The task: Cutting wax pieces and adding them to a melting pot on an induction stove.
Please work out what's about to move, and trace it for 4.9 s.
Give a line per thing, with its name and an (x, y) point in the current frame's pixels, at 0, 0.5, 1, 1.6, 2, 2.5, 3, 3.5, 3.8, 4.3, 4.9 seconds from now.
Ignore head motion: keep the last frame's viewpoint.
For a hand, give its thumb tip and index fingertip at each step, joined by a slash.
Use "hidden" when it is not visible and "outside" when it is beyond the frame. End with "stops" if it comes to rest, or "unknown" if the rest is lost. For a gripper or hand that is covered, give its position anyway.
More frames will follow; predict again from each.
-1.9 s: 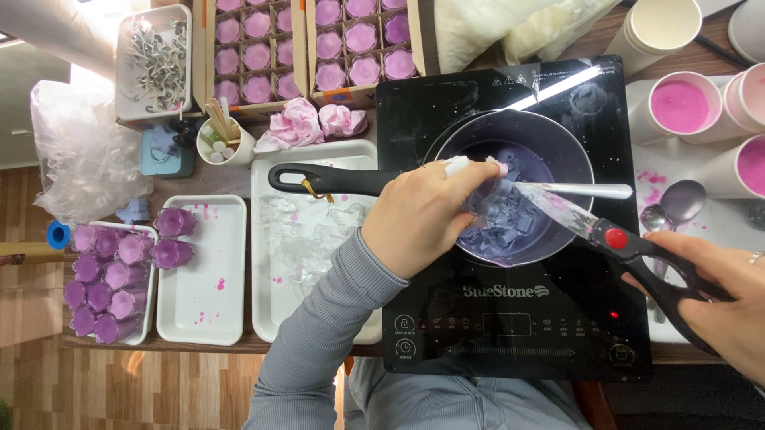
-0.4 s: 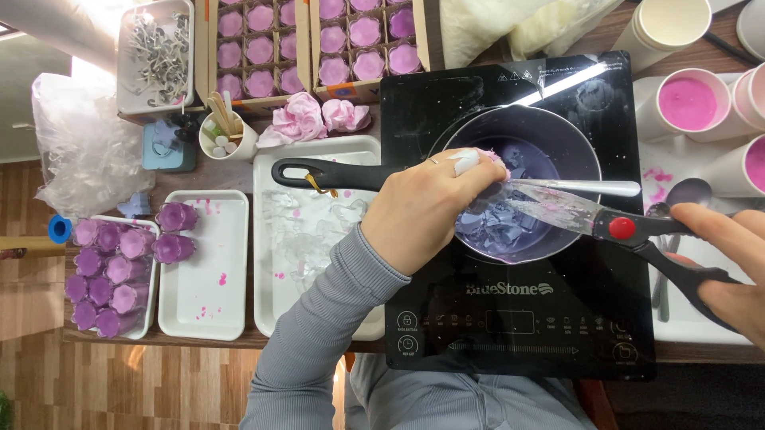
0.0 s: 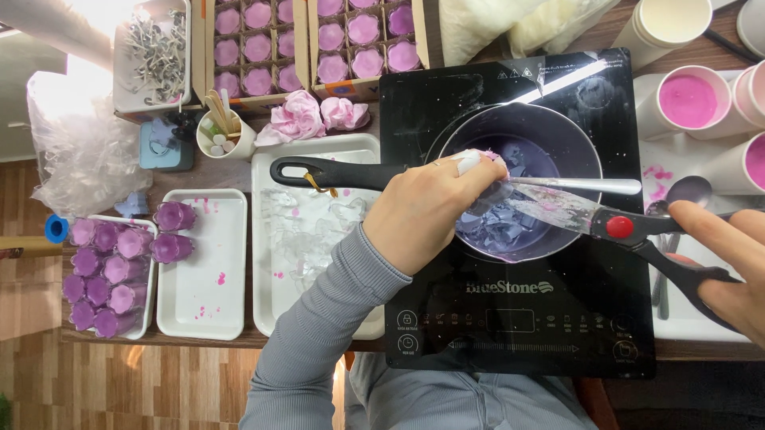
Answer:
black scissors with red pivot: (619, 227) (618, 224) (618, 220) (627, 213) (625, 218) (622, 225) (632, 212) (637, 214) (628, 216) stops
clear plastic star mold: (490, 193) (489, 193) (490, 192) (493, 188) (493, 179) (494, 182) (496, 184) (498, 174) (502, 178) (490, 178) (491, 186)
left hand: (464, 192)/(498, 169) (464, 191)/(497, 167) (463, 189)/(498, 163) (466, 193)/(501, 152) (477, 199)/(499, 146) (482, 205)/(494, 147) (477, 201)/(499, 149) (476, 196)/(497, 148) (508, 202)/(501, 169) (491, 191)/(499, 155) (487, 182)/(500, 143)
right hand: (670, 279)/(682, 234) (665, 267)/(672, 212) (666, 264)/(673, 214) (686, 261)/(699, 213) unknown

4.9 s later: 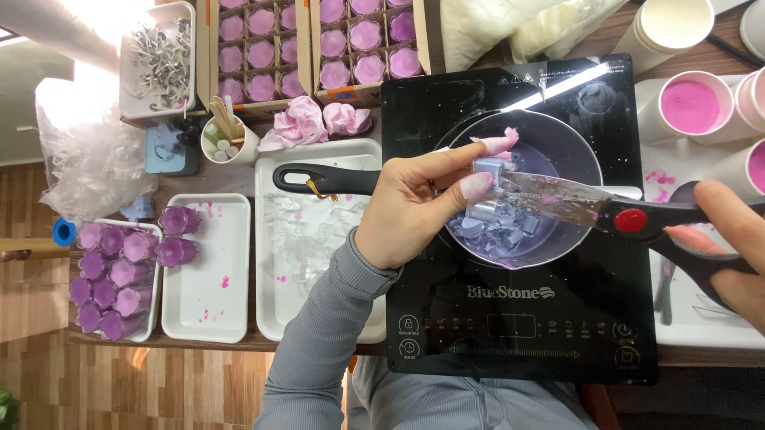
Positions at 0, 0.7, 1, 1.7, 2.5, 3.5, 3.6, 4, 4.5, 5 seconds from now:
black scissors with red pivot: (629, 220) (614, 226) (615, 218) (604, 244) (584, 261) (599, 260) (596, 256) (608, 255) (633, 255) (623, 253)
clear plastic star mold: (488, 188) (488, 197) (487, 191) (489, 179) (489, 178) (473, 197) (481, 197) stops
left hand: (483, 184)/(496, 145) (488, 198)/(503, 163) (492, 185)/(509, 155) (495, 181)/(505, 149) (498, 178)/(494, 151) (475, 210)/(476, 155) (478, 213)/(495, 160) (477, 214)/(498, 175) (472, 216)/(480, 152) (475, 217)/(479, 150)
right hand: (657, 250)/(688, 198) (669, 259)/(678, 219) (656, 257)/(675, 214) (613, 298)/(621, 251) (605, 310)/(607, 301) (617, 328)/(619, 285) (614, 316)/(617, 275) (626, 323)/(630, 285) (648, 328)/(649, 273) (643, 321)/(637, 269)

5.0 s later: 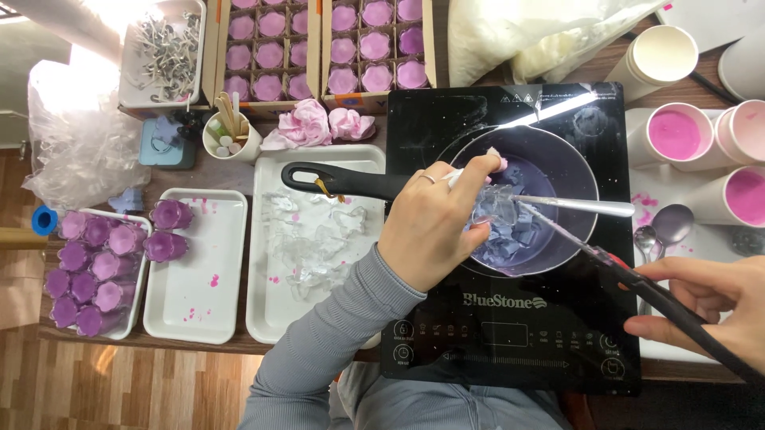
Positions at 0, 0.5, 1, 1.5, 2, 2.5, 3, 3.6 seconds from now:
black scissors with red pivot: (618, 268) (624, 252) (615, 237) (591, 249) (465, 300) (390, 306) (349, 270) (320, 240)
clear plastic star mold: (496, 207) (493, 201) (482, 198) (464, 215) (352, 259) (269, 286) hidden hidden
left hand: (487, 223)/(499, 158) (481, 216)/(491, 164) (486, 214)/(492, 164) (474, 234)/(448, 189) (360, 279)/(325, 236) (285, 302)/(254, 268) (269, 253)/(242, 223) (274, 237)/(247, 210)
right hand: (635, 332)/(630, 283) (626, 301)/(639, 264) (656, 267)/(662, 219) (590, 288)/(610, 237) (465, 347)/(469, 293) (391, 348)/(406, 311) (348, 310)/(368, 273) (318, 279)/(343, 247)

